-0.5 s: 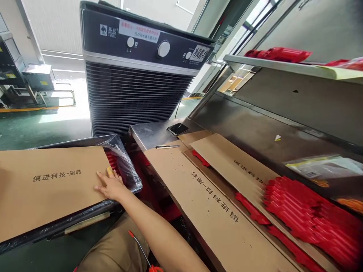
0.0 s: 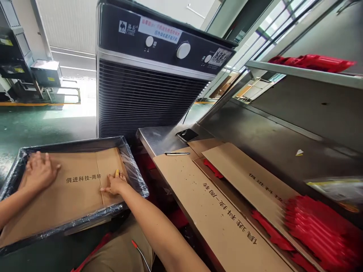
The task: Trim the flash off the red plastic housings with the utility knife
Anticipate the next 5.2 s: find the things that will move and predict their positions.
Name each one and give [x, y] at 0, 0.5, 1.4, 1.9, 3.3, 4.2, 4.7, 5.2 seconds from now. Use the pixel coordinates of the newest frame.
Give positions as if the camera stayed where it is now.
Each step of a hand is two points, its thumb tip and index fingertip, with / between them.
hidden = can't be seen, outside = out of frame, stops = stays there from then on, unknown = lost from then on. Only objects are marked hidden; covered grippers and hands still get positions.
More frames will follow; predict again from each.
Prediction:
orange air blow gun: [144, 260] [144, 260] [144, 260] [144, 260] outside outside outside outside
printed cardboard sheet: [71, 187] [79, 187] [82, 188] [79, 187] hidden hidden hidden hidden
bunch of four red plastic housings: hidden hidden hidden hidden outside [253, 256] [247, 250] [242, 244]
yellow utility knife: [117, 174] [118, 164] [120, 149] [121, 143] outside outside hidden hidden
left hand: [57, 162]/[48, 154] [69, 171]/[65, 166] [117, 164]/[118, 156] [118, 168]/[121, 160] outside [237, 266]/[278, 266] unknown

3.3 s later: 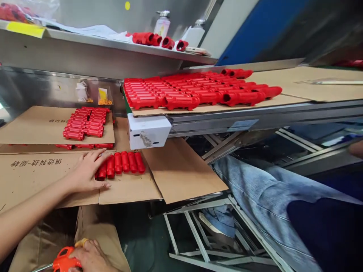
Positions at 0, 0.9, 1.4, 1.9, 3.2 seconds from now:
orange air blow gun: [66, 260] [66, 260] [67, 259] [68, 258] [85, 260]
bunch of four red plastic housings: [103, 166] [43, 176] [47, 174] [51, 172] [24, 175]
left hand: [109, 183]/[110, 154] [45, 190]/[58, 164] unknown
right hand: outside/[67, 261] outside/[68, 258] [67, 249]/[71, 237] [72, 265]/[74, 256] outside

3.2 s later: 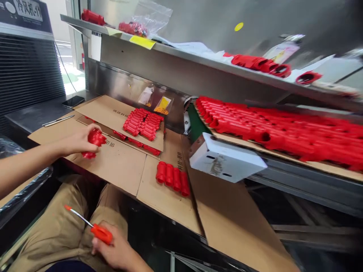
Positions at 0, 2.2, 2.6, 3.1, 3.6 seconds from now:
orange air blow gun: [102, 233] [63, 235] [54, 248] [52, 254] [82, 220]
bunch of four red plastic housings: [94, 144] outside outside outside outside
left hand: [99, 150]/[101, 134] outside outside outside outside
right hand: [88, 244]/[92, 243] [48, 248]/[66, 249] [34, 265]/[54, 262] [31, 271]/[53, 266] [62, 230]/[72, 238]

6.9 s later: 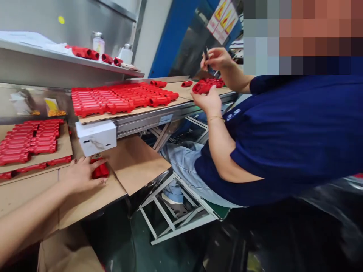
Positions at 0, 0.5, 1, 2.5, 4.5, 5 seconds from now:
bunch of four red plastic housings: [99, 168] [100, 171] outside outside hidden hidden
left hand: [103, 178]/[103, 162] [97, 182]/[102, 173] outside/[10, 206] outside unknown

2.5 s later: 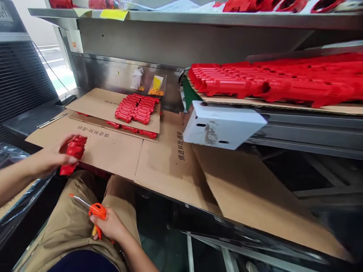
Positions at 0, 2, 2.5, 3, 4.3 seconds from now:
orange air blow gun: [98, 212] [82, 196] [82, 214] [75, 221] [97, 207]
bunch of four red plastic housings: [73, 153] hidden hidden [6, 204] [6, 204]
yellow utility knife: [95, 230] hidden hidden hidden [89, 223]
right hand: [86, 217]/[90, 221] [71, 202]/[85, 205] [69, 222]/[86, 222] [62, 232]/[80, 230] [80, 212]/[91, 223]

